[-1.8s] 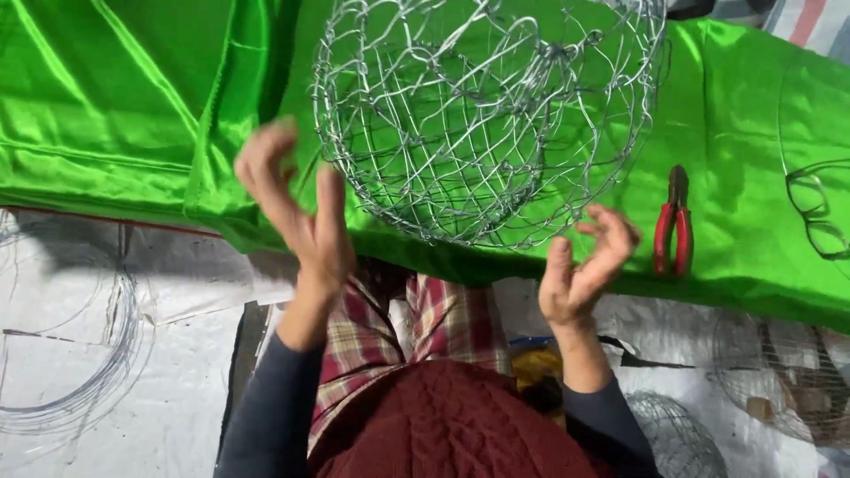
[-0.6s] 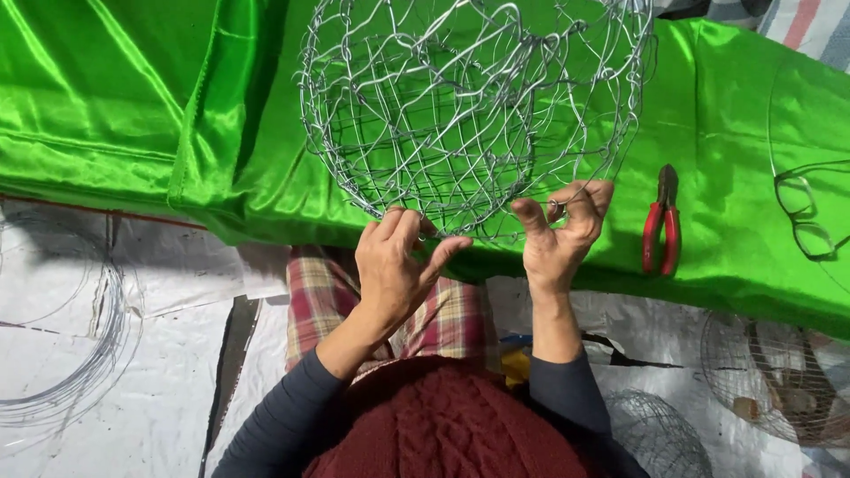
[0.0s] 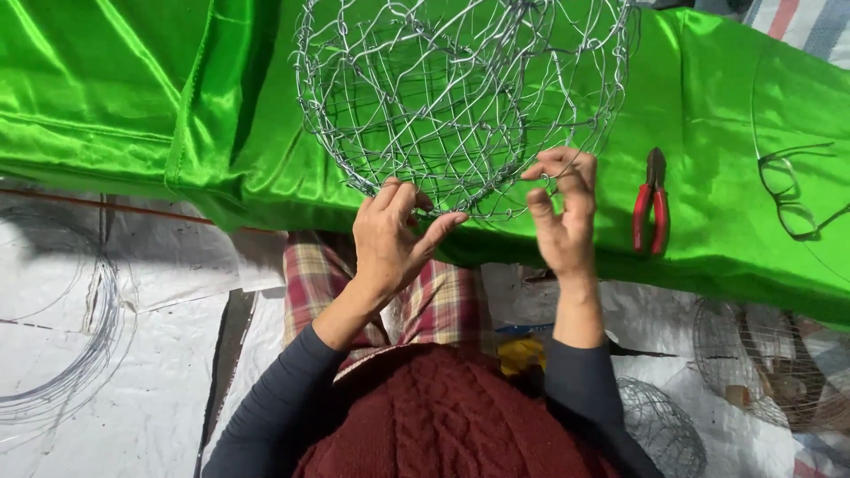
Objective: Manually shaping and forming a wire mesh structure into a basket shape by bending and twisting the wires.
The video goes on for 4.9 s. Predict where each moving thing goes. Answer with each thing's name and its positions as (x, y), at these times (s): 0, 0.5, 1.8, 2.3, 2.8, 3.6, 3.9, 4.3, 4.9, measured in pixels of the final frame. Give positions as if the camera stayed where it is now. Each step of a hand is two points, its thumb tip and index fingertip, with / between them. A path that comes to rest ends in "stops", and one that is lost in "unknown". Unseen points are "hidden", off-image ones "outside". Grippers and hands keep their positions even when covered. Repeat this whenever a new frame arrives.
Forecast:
wire mesh basket: (460, 73) (463, 74) (480, 52) (479, 80) (473, 82) (474, 82) (469, 90) (473, 86) (468, 78)
left hand: (464, 219)/(426, 208) (464, 219)/(426, 211) outside (432, 223)/(407, 197) (455, 258)/(440, 230) (483, 245)/(468, 197) (488, 240)/(469, 198) (485, 241)/(470, 196) (490, 244)/(475, 189)
right hand: (531, 189)/(526, 172) (531, 192)/(538, 168) (591, 177)/(611, 120) (511, 231)/(553, 197) (500, 228)/(509, 196) (496, 210)/(516, 211) (498, 197)/(520, 210) (499, 214)/(516, 208) (516, 219)/(516, 192)

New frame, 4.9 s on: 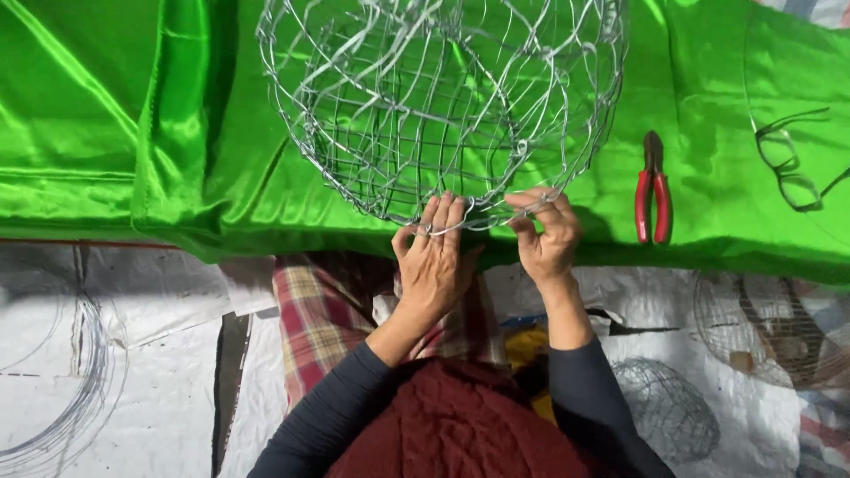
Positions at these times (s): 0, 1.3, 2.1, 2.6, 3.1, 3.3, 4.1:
wire mesh basket: (442, 82) (458, 95) (457, 100) (446, 92) (457, 107) (453, 104) (412, 92)
left hand: (483, 249)/(462, 197) (306, 157)/(309, 139) (474, 239)/(459, 200) (474, 231)/(458, 206) (468, 238)/(457, 209) (465, 237)/(456, 205) (393, 225)/(366, 196)
right hand: (506, 225)/(504, 195) (551, 200)/(588, 164) (480, 236)/(497, 212) (472, 218)/(494, 208) (486, 227)/(500, 212) (531, 232)/(550, 219) (458, 233)/(460, 221)

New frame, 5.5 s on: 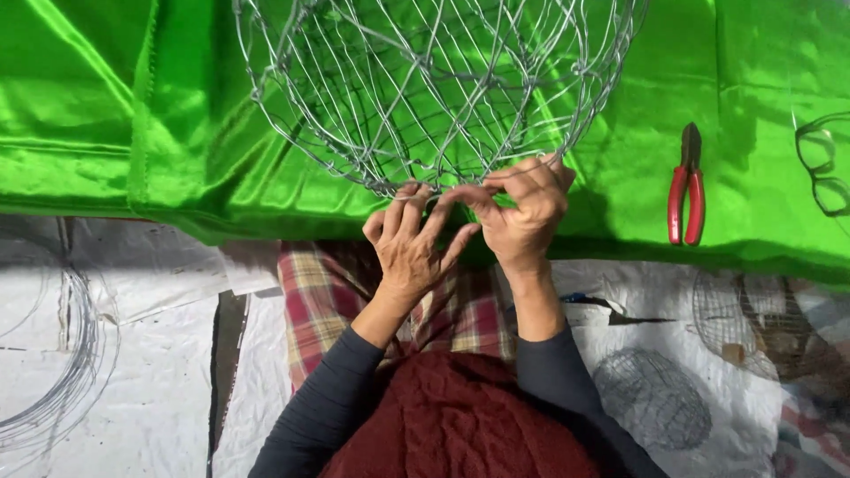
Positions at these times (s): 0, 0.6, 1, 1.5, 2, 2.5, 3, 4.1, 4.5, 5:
wire mesh basket: (436, 56) (432, 63) (425, 60) (419, 74) (433, 61) (441, 63) (428, 73) (478, 56) (483, 80) (464, 81)
left hand: (475, 225)/(457, 193) (466, 247)/(453, 220) (475, 220)/(454, 167) (479, 245)/(445, 180) (477, 254)/(444, 181) (484, 232)/(455, 174) (488, 222)/(455, 174) (246, 6)/outside (437, 244)/(437, 233) (495, 246)/(459, 195)
right hand: (450, 192)/(484, 188) (516, 214)/(542, 189) (469, 210)/(489, 198) (469, 227)/(489, 205) (470, 226)/(493, 214) (470, 216)/(498, 204) (468, 211)/(503, 204) (594, 181)/(591, 127) (506, 243)/(533, 214) (477, 228)/(497, 217)

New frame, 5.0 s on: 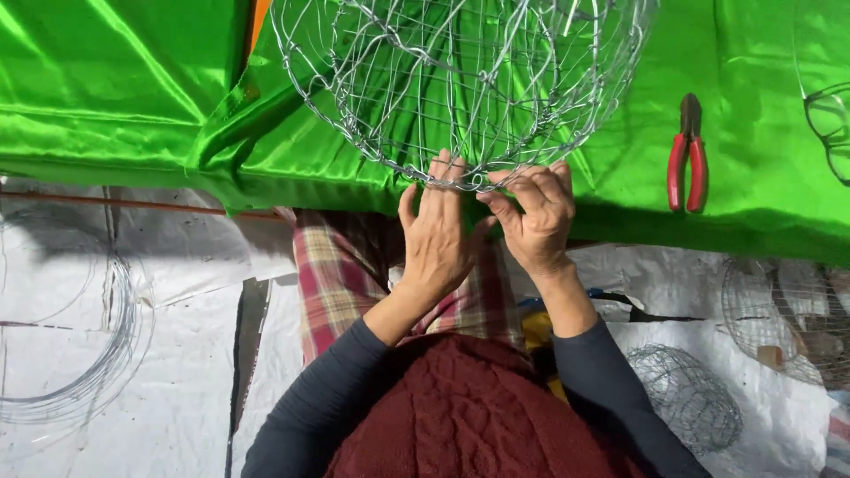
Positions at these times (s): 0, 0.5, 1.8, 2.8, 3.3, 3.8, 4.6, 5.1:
wire mesh basket: (462, 50) (448, 42) (504, 29) (543, 66) (529, 8) (511, 29) (485, 61) (474, 47)
green satin cloth: (534, 96) (534, 96) (534, 96) (558, 110) (537, 102) stops
left hand: (495, 218)/(459, 164) (489, 201)/(464, 165) (269, 7)/outside outside (259, 70)/(227, 29) (191, 177)/(191, 174) (501, 213)/(478, 183) (497, 192)/(488, 159)
right hand: (475, 193)/(495, 185) (466, 172)/(486, 173) (499, 202)/(491, 191) (518, 267)/(511, 242) (495, 228)/(498, 205) (508, 212)/(528, 179) (526, 191)/(542, 169) (512, 180)/(535, 176)

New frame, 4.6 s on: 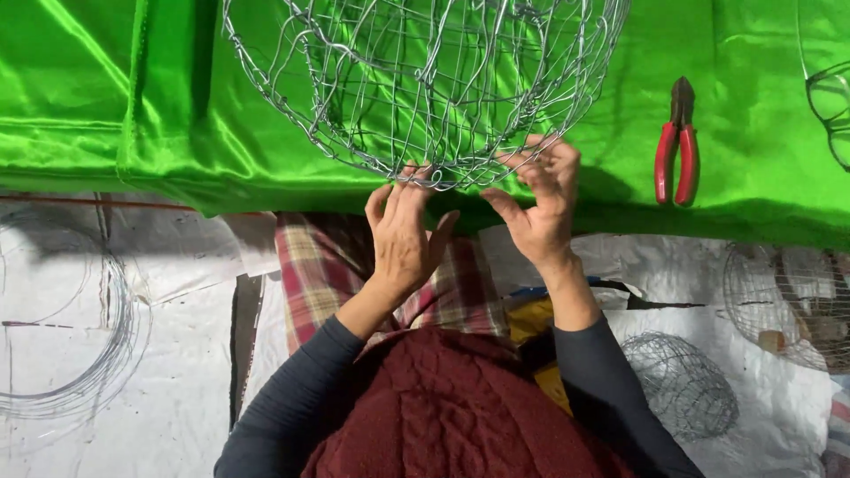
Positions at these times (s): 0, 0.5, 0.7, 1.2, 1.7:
wire mesh basket: (428, 50) (417, 35) (417, 34) (440, 19) (419, 5)
left hand: (462, 208)/(435, 178) (458, 185)/(446, 153) (460, 184)/(444, 153) (425, 216)/(407, 194) (190, 53)/outside
right hand: (483, 185)/(500, 161) (471, 174)/(496, 168) (468, 161)/(501, 164) (544, 169)/(567, 156) (629, 26)/outside

